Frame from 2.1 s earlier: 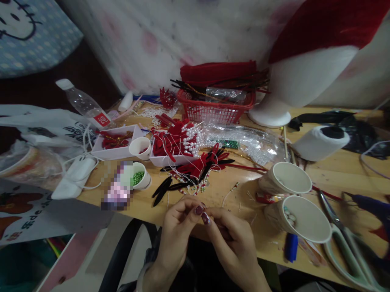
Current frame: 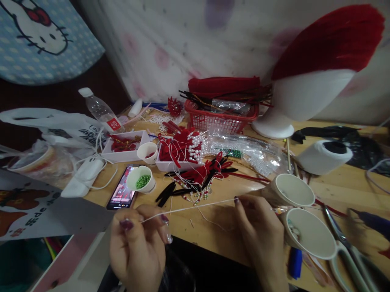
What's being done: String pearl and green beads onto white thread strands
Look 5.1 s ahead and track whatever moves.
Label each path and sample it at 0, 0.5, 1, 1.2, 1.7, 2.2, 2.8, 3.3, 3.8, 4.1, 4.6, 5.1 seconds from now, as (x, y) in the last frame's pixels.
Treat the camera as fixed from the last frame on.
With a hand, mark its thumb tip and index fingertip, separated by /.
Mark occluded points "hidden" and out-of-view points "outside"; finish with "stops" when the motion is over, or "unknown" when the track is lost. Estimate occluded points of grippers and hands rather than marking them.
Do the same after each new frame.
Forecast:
white thread strand: (192, 208) (212, 214) (217, 225) stops
smartphone: (124, 188) (124, 188) (124, 190) (124, 189) (123, 189) (122, 182) stops
left hand: (130, 212)/(142, 227) (209, 216)/(210, 221) (132, 201)/(110, 202) (133, 204)/(120, 203) (131, 202)/(106, 198) (132, 191)/(109, 190) (129, 195)/(121, 191) (127, 196)/(112, 192) (125, 195)/(115, 191) (127, 194)/(110, 191) (128, 196)/(117, 193) (128, 195)/(109, 193)
right hand: (238, 200)/(238, 202) (214, 224)/(209, 233) (233, 214)/(226, 225) (236, 213)/(230, 222) (235, 213)/(230, 219) (236, 212)/(230, 218) (234, 214)/(228, 218) (235, 212)/(230, 217) (233, 213)/(230, 217) (232, 213)/(228, 216) (233, 213)/(230, 218) (235, 214)/(230, 217)

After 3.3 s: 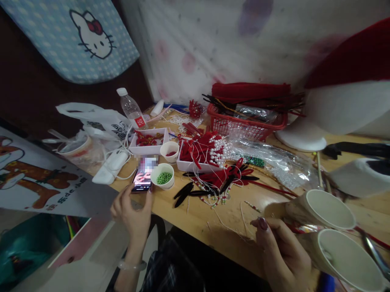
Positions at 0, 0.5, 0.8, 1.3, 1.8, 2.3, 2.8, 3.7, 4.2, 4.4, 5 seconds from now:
paper cup of green beads: (163, 176) (163, 176) (163, 176) (163, 176) (163, 176) (163, 176) (163, 176) (177, 175) stops
left hand: (147, 190)/(135, 184) (146, 189)/(137, 184) (148, 188)/(133, 183) (149, 190)/(139, 185) (149, 189)/(132, 184) (149, 190)/(141, 186) (158, 191)/(146, 178) unknown

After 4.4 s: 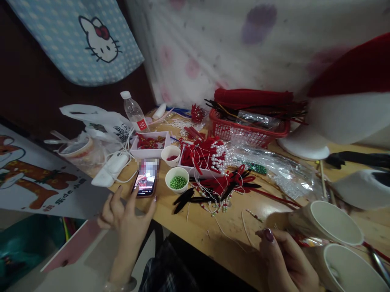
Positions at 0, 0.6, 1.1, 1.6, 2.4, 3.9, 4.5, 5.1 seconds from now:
white thread strand: (245, 243) (244, 245) (246, 243) (244, 243) (246, 242) (245, 236) stops
right hand: (265, 235)/(255, 237) (263, 236)/(255, 238) (260, 234)/(255, 234) (259, 234)/(253, 233) (255, 232)/(253, 234) stops

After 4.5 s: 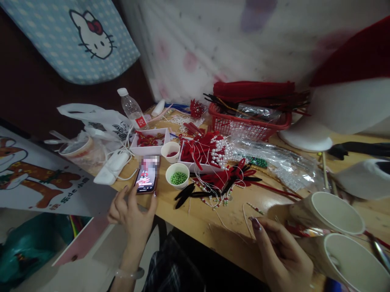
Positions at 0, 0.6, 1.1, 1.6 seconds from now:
left hand: (150, 193)/(139, 185) (150, 192)/(137, 184) (154, 185)/(134, 173) (153, 174)/(139, 162)

